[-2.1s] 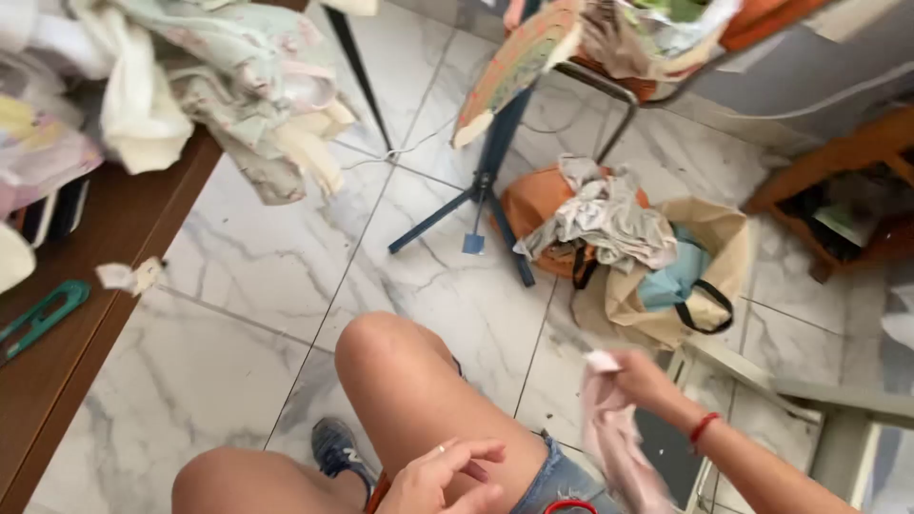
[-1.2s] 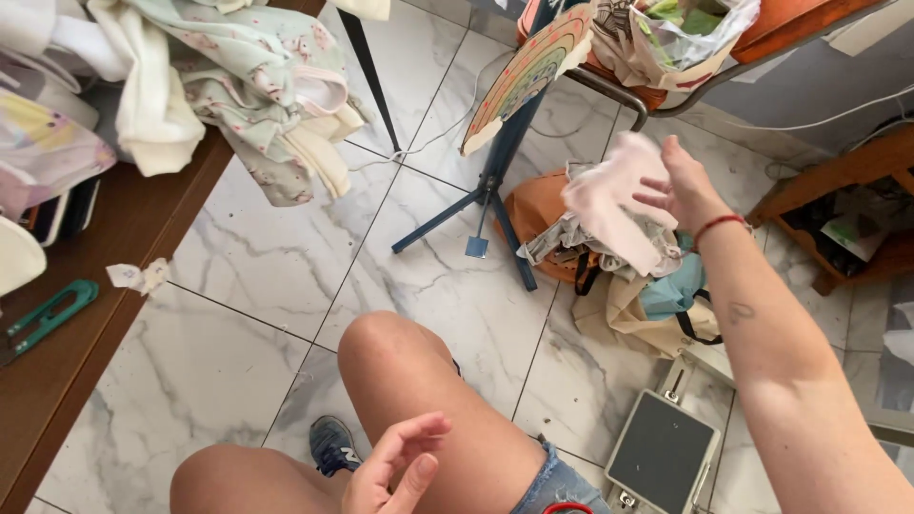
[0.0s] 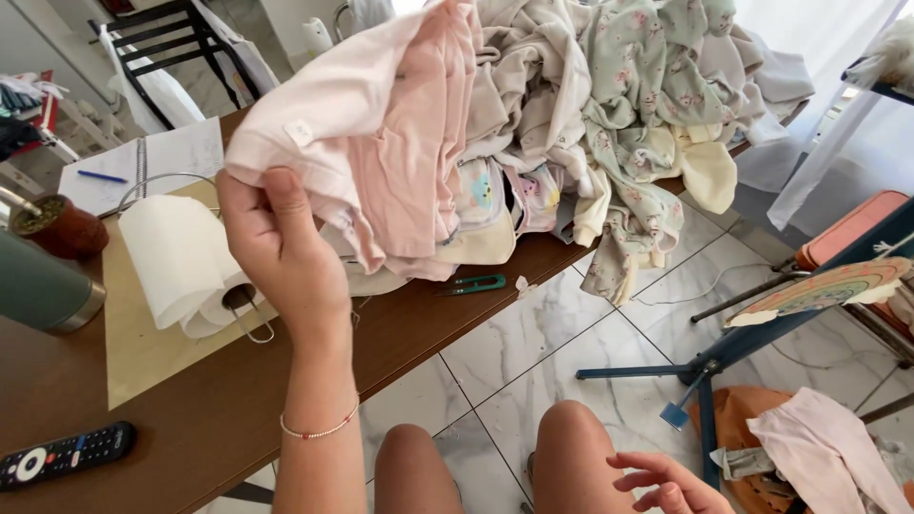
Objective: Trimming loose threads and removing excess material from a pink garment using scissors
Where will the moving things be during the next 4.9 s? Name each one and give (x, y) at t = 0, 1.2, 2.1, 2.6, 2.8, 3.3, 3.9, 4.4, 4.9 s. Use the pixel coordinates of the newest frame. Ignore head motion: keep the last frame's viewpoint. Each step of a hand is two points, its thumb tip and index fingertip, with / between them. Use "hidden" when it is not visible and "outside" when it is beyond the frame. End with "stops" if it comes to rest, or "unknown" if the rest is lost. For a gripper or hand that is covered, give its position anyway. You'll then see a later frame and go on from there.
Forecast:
pale pink baby leggings with cuffs: (321, 121) outside (616, 511) outside outside outside outside outside outside
left hand: (270, 173)/(281, 166) (666, 480)/(669, 453) (555, 474)/(581, 473) (583, 501)/(573, 483) outside/(547, 501) (536, 494)/(558, 486) (511, 475)/(518, 450) (527, 492)/(543, 484) unknown
right hand: (661, 473)/(618, 456) outside (701, 502)/(667, 491) outside outside (576, 489)/(566, 491) (571, 479)/(574, 494) (536, 315)/(554, 324) outside

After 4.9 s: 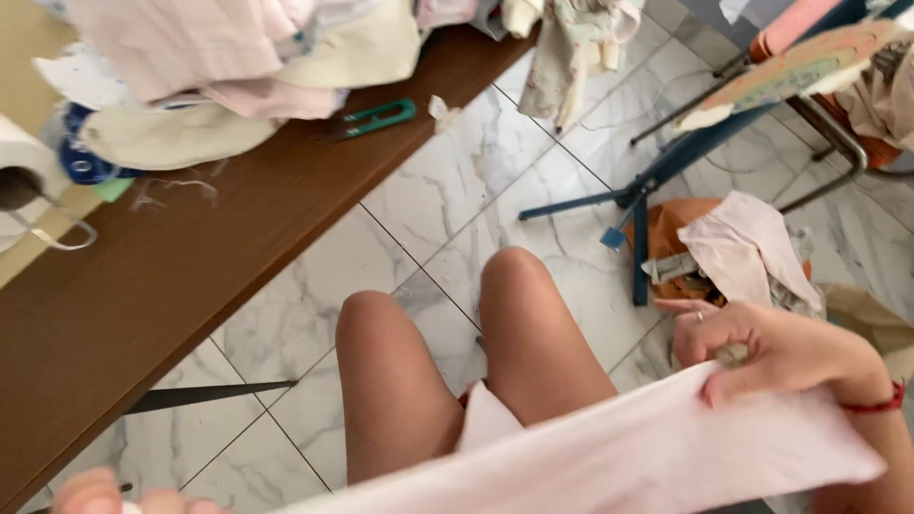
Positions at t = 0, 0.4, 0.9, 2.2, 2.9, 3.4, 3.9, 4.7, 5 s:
pale pink baby leggings with cuffs: (600, 457) (426, 398) (422, 390) (411, 392) stops
red-handled scissors: (621, 482) (621, 482) (621, 482) (621, 482) (668, 460) (633, 366) (639, 363) (627, 373) (626, 376)
right hand: (697, 397)/(706, 384) (590, 346)/(599, 358) (560, 368)/(567, 344) (572, 395)/(563, 389) (692, 489)/(667, 467) (619, 406)/(645, 369) (633, 396)/(652, 370) (619, 418)/(644, 379) (616, 423)/(640, 384)

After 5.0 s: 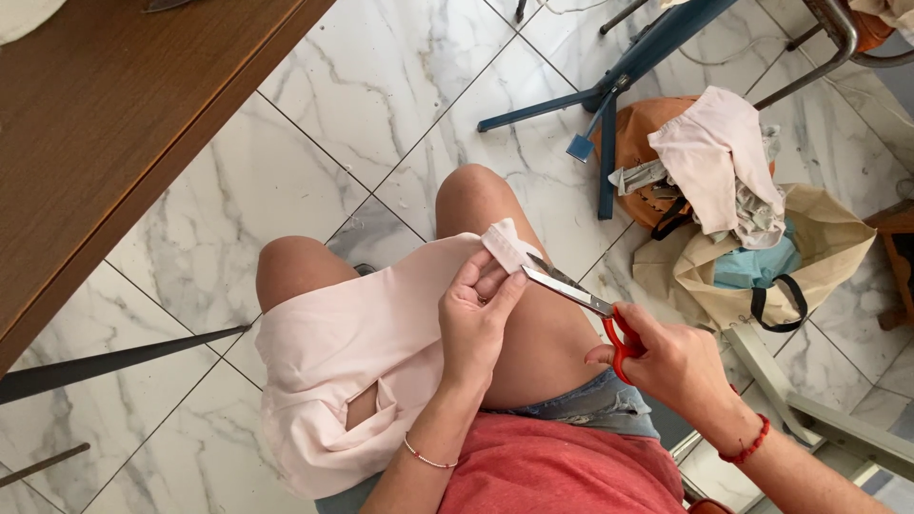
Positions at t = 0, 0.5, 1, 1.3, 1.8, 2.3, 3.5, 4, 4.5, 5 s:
red-handled scissors: (601, 308) (600, 305) (592, 303) (597, 304) (589, 294) (617, 244) (601, 245) (603, 247) (615, 332) (605, 320)
left hand: (521, 274)/(502, 237) (540, 283)/(490, 231) (544, 287)/(486, 232) (545, 293)/(482, 234) (549, 295)/(491, 231) (564, 328)/(540, 273) (535, 316)/(515, 319) (526, 329)/(539, 298) (447, 268)/(487, 232) (424, 269)/(462, 212)
right hand: (589, 357)/(616, 315) (586, 350)/(614, 316) (576, 354)/(604, 311) (578, 353)/(605, 315) (572, 337)/(597, 300) (576, 282)/(597, 265) (548, 283)/(587, 279) (547, 279)/(573, 266) (608, 375)/(626, 333) (598, 368)/(621, 323)

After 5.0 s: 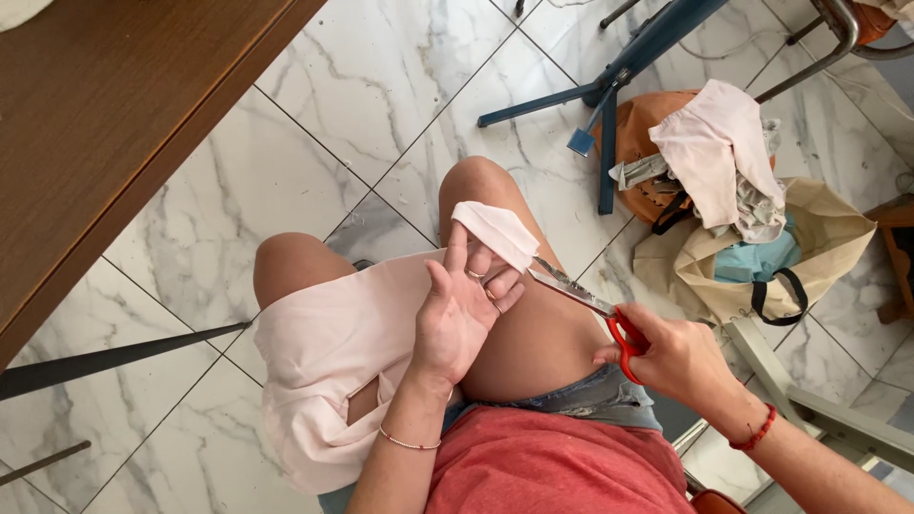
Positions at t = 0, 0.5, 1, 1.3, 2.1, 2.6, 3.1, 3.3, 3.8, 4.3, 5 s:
red-handled scissors: (604, 311) (589, 290) (590, 295) (591, 294) (591, 289) (592, 290) (593, 289) (596, 295) (579, 285) (579, 287) (592, 293)
left hand: (423, 257)/(460, 203) (449, 259)/(481, 207) (457, 260)/(484, 209) (461, 262)/(486, 208) (484, 281)/(491, 216) (478, 279)/(485, 216) (507, 265)/(500, 231) (528, 269)/(504, 228) (546, 284)/(497, 229) (544, 284)/(499, 229) (538, 277)/(480, 222)
right hand: (597, 359)/(620, 315) (574, 341)/(604, 299) (576, 340)/(601, 299) (574, 346)/(601, 301) (570, 343)/(600, 297) (571, 342)/(599, 298) (578, 336)/(603, 302) (581, 341)/(604, 306) (562, 340)/(590, 294) (564, 344)/(589, 295) (573, 343)/(598, 302)

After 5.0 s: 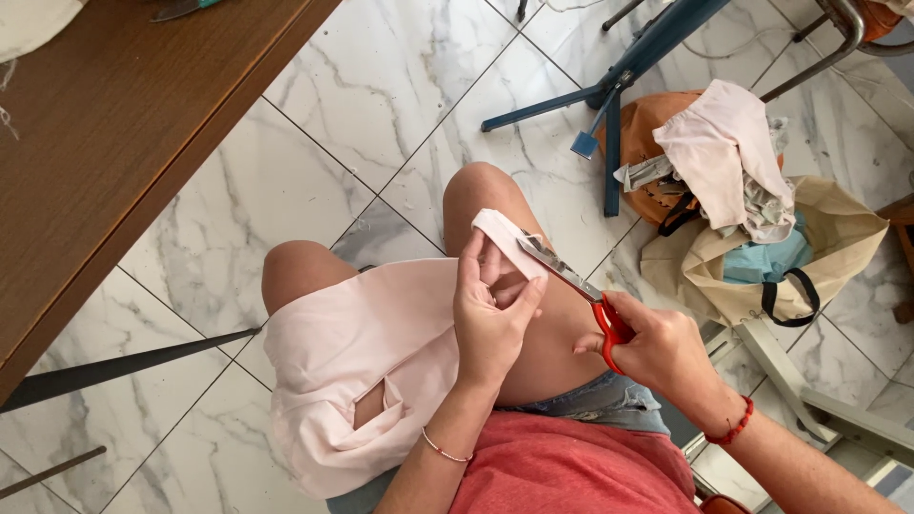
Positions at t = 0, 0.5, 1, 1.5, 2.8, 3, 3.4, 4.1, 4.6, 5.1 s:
pale pink baby leggings with cuffs: (357, 351) (366, 355) (360, 361) (360, 358) (360, 359) (359, 360) (335, 361) (324, 366) (332, 370) (330, 372)
red-handled scissors: (594, 297) (607, 259) (590, 304) (626, 300) (608, 285) (604, 282) (624, 254) (557, 272) (553, 272) (531, 286)
left hand: (539, 282)/(480, 229) (559, 324)/(548, 280) (555, 309)/(527, 256) (542, 276)/(478, 225) (541, 282)/(482, 223) (546, 283)/(488, 224) (468, 271)/(430, 211) (423, 322)/(440, 313) (478, 350)/(490, 315) (463, 297)/(461, 303)
right hand: (576, 347)/(601, 306) (561, 301)/(590, 277) (566, 317)/(586, 302) (615, 334)/(643, 305) (597, 324)/(625, 296) (598, 318)/(620, 293) (575, 301)/(603, 271) (537, 314)/(544, 307) (510, 328)/(530, 297) (507, 325)/(525, 310)

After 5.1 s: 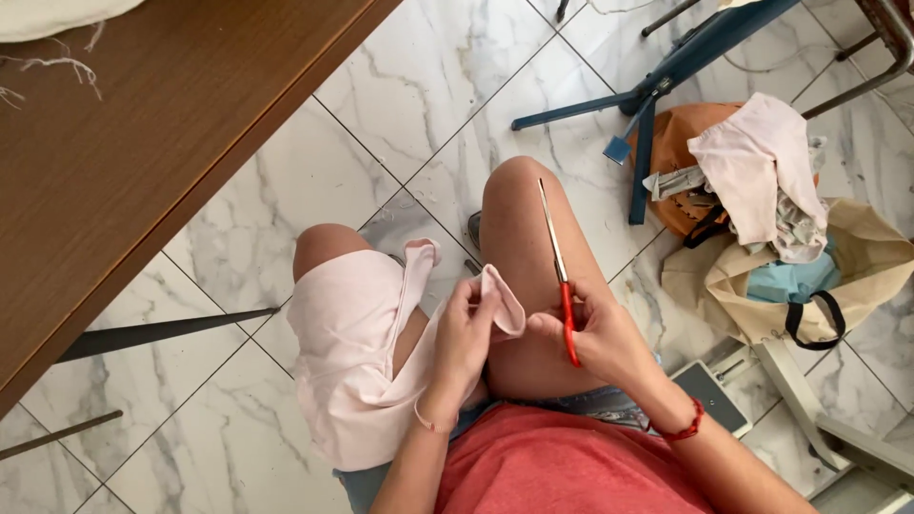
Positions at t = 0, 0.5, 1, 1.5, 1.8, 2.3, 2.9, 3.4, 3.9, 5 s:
red-handled scissors: (564, 283) (570, 277) (534, 279) (509, 307) (514, 256) (622, 324) (610, 322) (615, 327) (601, 318) (597, 314)
left hand: (495, 288)/(491, 294) (459, 348)/(463, 328) (476, 373)/(483, 374) (463, 418)/(475, 428) (485, 368)/(507, 320) (537, 308)/(528, 278) (553, 311)/(530, 277) (554, 310)/(519, 269) (558, 314)/(525, 265) (545, 304)/(513, 259)
right hand: (537, 319)/(555, 305) (522, 326)/(545, 311) (507, 337)/(534, 324) (507, 365)/(528, 350) (498, 307)/(494, 269) (606, 381)/(641, 335) (597, 377)/(627, 324) (603, 371)/(627, 333) (590, 366)/(609, 320) (587, 363)/(604, 317)

